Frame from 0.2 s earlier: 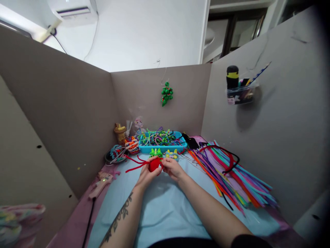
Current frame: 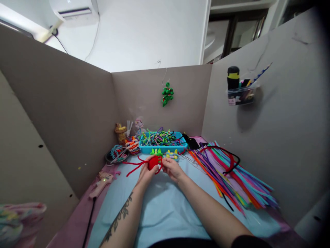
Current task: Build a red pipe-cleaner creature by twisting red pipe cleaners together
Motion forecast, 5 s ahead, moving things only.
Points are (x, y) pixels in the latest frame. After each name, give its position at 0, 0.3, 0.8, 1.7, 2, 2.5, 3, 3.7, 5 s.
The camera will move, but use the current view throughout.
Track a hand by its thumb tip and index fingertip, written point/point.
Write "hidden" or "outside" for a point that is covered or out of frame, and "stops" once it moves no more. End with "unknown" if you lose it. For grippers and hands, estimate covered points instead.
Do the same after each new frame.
red pipe-cleaner creature: (154, 163) (153, 163) (157, 163) (161, 168) (161, 166) (157, 162) (161, 160) (158, 166) (161, 168)
left hand: (158, 165)/(155, 156) (147, 159)/(151, 155) unknown
right hand: (162, 160)/(163, 164) (158, 166)/(158, 164) (159, 163)/(160, 165) (163, 160)/(164, 162) (162, 159)/(164, 160) (160, 162)/(160, 163) (162, 160)/(164, 163) (161, 168)/(160, 170) (164, 169)/(165, 170)

